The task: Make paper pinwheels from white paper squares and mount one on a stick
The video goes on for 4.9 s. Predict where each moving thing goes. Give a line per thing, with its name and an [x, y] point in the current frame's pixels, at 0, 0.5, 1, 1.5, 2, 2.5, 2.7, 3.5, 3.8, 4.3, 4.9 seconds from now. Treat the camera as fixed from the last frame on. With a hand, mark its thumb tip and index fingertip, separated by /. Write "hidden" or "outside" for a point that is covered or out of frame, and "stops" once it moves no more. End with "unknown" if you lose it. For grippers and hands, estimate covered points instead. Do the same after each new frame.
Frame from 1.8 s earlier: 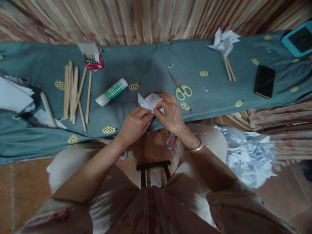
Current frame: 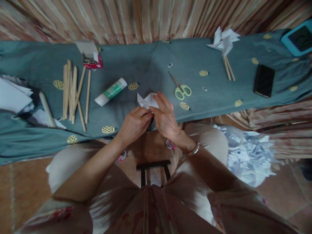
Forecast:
left hand: [151, 119]/[153, 118] [150, 118]/[153, 118] [150, 118]/[153, 117] [150, 118]/[153, 118] [151, 118]/[153, 116] [145, 114]/[148, 112] [139, 110]/[143, 108] [151, 120]/[150, 115] [150, 118]/[149, 115] [149, 118]/[149, 117] [148, 117]/[148, 118]
right hand: [154, 112]/[147, 112] [154, 111]/[146, 112] [154, 111]/[146, 111] [155, 110]/[147, 108] [160, 107]/[150, 102] [162, 102]/[155, 97] [163, 104]/[154, 102] [158, 114]/[151, 109] [159, 114]/[150, 110] [154, 113]/[149, 114] [151, 111]/[150, 112]

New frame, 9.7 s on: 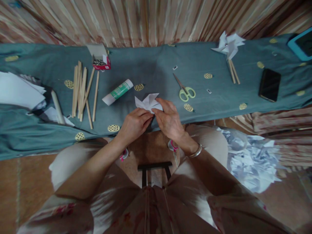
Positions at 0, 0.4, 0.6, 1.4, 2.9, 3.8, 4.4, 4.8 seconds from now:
white paper pinwheel: [149, 103] [149, 103] [149, 103] [146, 107] [143, 103] [143, 103] [147, 104] [147, 104]
left hand: [152, 118]/[154, 117] [152, 118]/[153, 118] [151, 119]/[154, 118] [135, 113]/[138, 113] [132, 99]/[136, 103] [146, 107]/[141, 100] [148, 110]/[142, 101] [148, 109]/[143, 101]
right hand: [156, 113]/[150, 112] [156, 113]/[148, 111] [155, 113]/[147, 109] [155, 116]/[147, 109] [148, 112]/[142, 110] [147, 114]/[142, 106] [150, 107]/[152, 98] [149, 107]/[152, 97]

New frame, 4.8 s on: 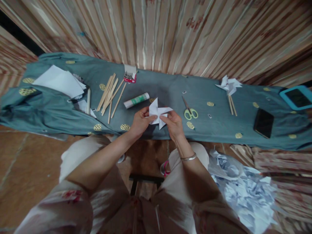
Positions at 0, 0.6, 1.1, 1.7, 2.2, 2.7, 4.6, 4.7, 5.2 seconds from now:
white paper pinwheel: [158, 114] [156, 109] [137, 93] [124, 84] [115, 81] [89, 71] [93, 68] [96, 68] [137, 86]
left hand: [159, 118]/[156, 111] [156, 113]/[153, 105] [138, 96]/[134, 91] [125, 87]/[121, 83] [117, 84]/[113, 80] [93, 75]/[88, 73] [98, 71]/[92, 72] [101, 72]/[94, 72] [138, 88]/[135, 84]
right hand: [160, 116]/[163, 110] [161, 115]/[162, 111] [156, 117]/[158, 112] [153, 119]/[153, 113] [152, 117]/[151, 114] [134, 81]/[130, 82] [123, 69]/[125, 71] [127, 74]/[125, 74] [151, 100]/[153, 102]

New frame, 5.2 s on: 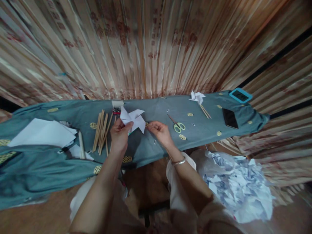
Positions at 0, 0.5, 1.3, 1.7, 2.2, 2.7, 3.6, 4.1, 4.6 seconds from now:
white paper pinwheel: [133, 120] [150, 123] [150, 125] stops
small metal thumbtack: [147, 124] [156, 127] [153, 129] stops
left hand: [134, 122]/[130, 119] [152, 125]/[147, 120] [154, 129]/[149, 124] stops
right hand: [146, 127]/[148, 128] [157, 128]/[157, 129] [153, 130]/[154, 130] stops

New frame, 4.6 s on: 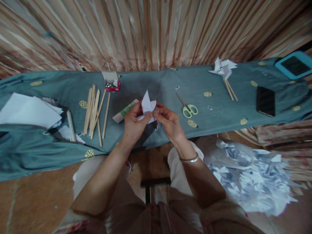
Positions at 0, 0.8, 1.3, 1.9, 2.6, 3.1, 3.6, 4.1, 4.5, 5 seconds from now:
white paper pinwheel: [148, 107] [151, 108] [151, 109] [153, 110] [154, 111] [155, 111] [155, 111] [155, 111] [155, 112] [154, 110]
left hand: [153, 114]/[149, 104] [156, 113]/[152, 105] [155, 113]/[150, 107] [154, 113]/[151, 107] [154, 113]/[153, 110] [154, 113]/[152, 111] [153, 112]/[151, 112] [153, 112]/[152, 113] [154, 112]/[152, 114] [153, 112]/[152, 110]
right hand: [153, 113]/[154, 115] [155, 113]/[156, 115] [154, 113]/[161, 105] [155, 113]/[160, 104] [154, 113]/[162, 103] [154, 112]/[161, 104] [154, 111]/[160, 105] stops

